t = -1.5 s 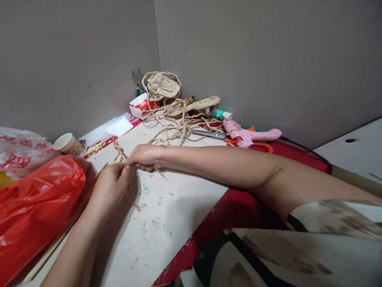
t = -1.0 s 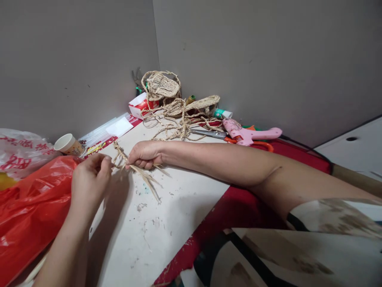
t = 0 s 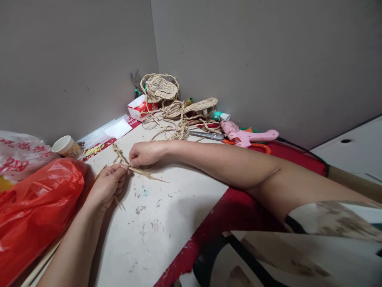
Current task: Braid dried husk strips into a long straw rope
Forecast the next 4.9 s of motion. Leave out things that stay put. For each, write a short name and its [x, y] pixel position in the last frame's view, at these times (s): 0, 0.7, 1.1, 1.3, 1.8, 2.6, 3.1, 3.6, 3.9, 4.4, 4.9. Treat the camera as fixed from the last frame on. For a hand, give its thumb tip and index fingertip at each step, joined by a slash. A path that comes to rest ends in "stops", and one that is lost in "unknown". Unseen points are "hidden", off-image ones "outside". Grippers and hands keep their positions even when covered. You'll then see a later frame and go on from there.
dried husk strip: hidden hidden hidden hidden hidden hidden hidden [86, 199] [70, 204] [93, 193] [73, 189]
left hand: [130, 166]/[127, 175] [132, 167]/[122, 176] [130, 167]/[124, 172] [130, 166]/[124, 172] [133, 167]/[128, 174] [150, 190]/[150, 198] [96, 195]/[89, 206] [65, 230]/[64, 237] [52, 229]/[49, 224] [97, 190]/[90, 180] [80, 196]/[56, 182]
right hand: [135, 167]/[137, 170] [132, 177]/[135, 179] [122, 156]/[135, 161] [120, 161]/[133, 167] [127, 167]/[136, 166] [128, 171]/[130, 172] [127, 166]/[133, 162] [127, 167]/[133, 164] [126, 167]/[131, 166] stops

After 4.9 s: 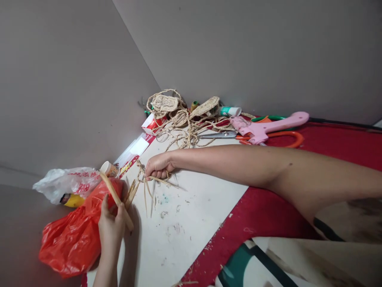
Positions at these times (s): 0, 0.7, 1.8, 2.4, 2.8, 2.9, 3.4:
dried husk strip: [117, 201] [130, 203] [165, 209] [169, 213] [175, 211] [176, 212] [175, 216]
left hand: [122, 206]/[107, 197] [119, 226]/[128, 211] [150, 187]/[147, 177] [152, 190]/[147, 177] [151, 187]/[148, 179] [147, 183]/[147, 181] [148, 183]/[142, 183]

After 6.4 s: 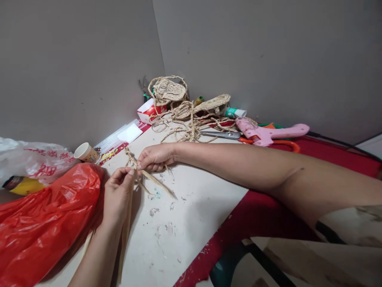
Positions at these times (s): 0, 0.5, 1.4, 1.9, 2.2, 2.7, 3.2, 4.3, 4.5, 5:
dried husk strip: [126, 231] [127, 231] [130, 237] [129, 238] [133, 239] [146, 236] [145, 239] [150, 227] [151, 226] [138, 241]
left hand: [135, 172]/[132, 171] [137, 172]/[133, 170] [139, 173]/[138, 171] [141, 171]/[135, 176] [142, 172]/[135, 179] [144, 171]/[138, 177] [143, 172]/[137, 179] [138, 168]/[136, 173] [136, 170]/[132, 178] [140, 175]/[138, 177]
right hand: [139, 171]/[141, 174] [139, 171]/[143, 173] [138, 172]/[146, 171] [137, 174]/[146, 171] [141, 174]/[149, 174] [147, 171]/[151, 173] [144, 185]/[144, 185] [137, 169]/[144, 170] [138, 171]/[143, 173] [138, 177]/[140, 179]

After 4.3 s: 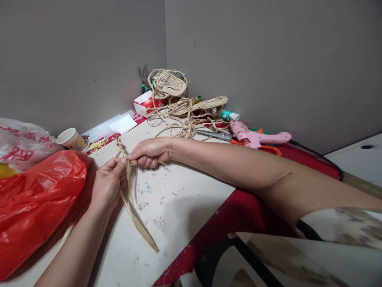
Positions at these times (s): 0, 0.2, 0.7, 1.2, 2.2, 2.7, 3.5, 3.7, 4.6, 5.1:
dried husk strip: [137, 221] [139, 220] [124, 235] [141, 228] [169, 179] [172, 188] [185, 194] [187, 194] [186, 181] [184, 183]
left hand: [130, 159]/[126, 165] [128, 161]/[122, 170] [131, 167]/[129, 169] [130, 172]/[130, 168] [132, 169]/[132, 171] [134, 164]/[130, 174] [137, 168]/[129, 179] [136, 167]/[130, 176] [135, 166]/[132, 173] [120, 176]/[118, 178]
right hand: [128, 161]/[136, 162] [130, 164]/[135, 166] [129, 169]/[131, 172] [126, 169]/[136, 167] [131, 168]/[137, 170] [135, 168]/[140, 171] [137, 180]/[140, 181] [142, 186]/[152, 187] [129, 165]/[141, 165] [134, 164]/[141, 162]

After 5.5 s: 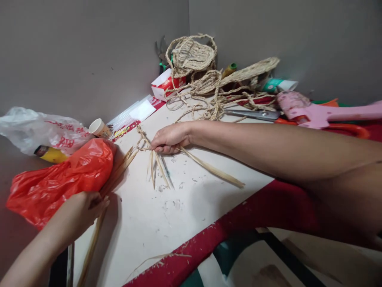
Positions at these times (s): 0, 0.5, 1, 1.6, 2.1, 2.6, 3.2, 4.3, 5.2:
dried husk strip: [212, 169] [211, 167] [207, 164] [205, 167] [202, 171] [202, 169] [198, 174] [194, 173] [194, 173]
dried husk strip: [93, 243] [127, 220] [170, 183] [154, 191] [165, 192] [162, 195] [167, 199] [162, 201] [179, 190]
left hand: [109, 203]/[97, 212] [120, 192]/[115, 187] [144, 158]/[143, 156] [152, 157]/[147, 154] [151, 155]/[146, 158] [148, 156]/[144, 156] [148, 154]/[143, 155] unknown
right hand: [152, 151]/[160, 148] [152, 151]/[160, 148] [149, 149]/[155, 154] [149, 148]/[156, 146] [147, 148]/[156, 150] [148, 150]/[155, 152] [147, 153]/[155, 155] [148, 149]/[151, 155] [148, 149]/[154, 154]

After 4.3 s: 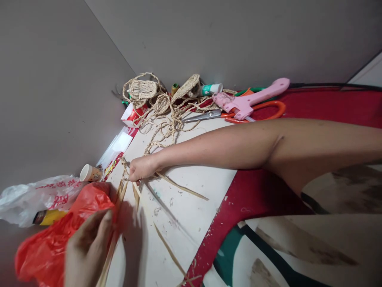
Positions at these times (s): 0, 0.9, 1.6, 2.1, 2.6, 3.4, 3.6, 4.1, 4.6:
dried husk strip: [181, 187] [181, 188] [182, 187] [182, 187] [187, 182] [184, 172] [180, 173] [186, 196] [188, 217]
dried husk strip: [158, 230] [171, 212] [170, 204] [169, 204] [143, 233] [141, 232] [130, 238] [160, 230] [163, 236]

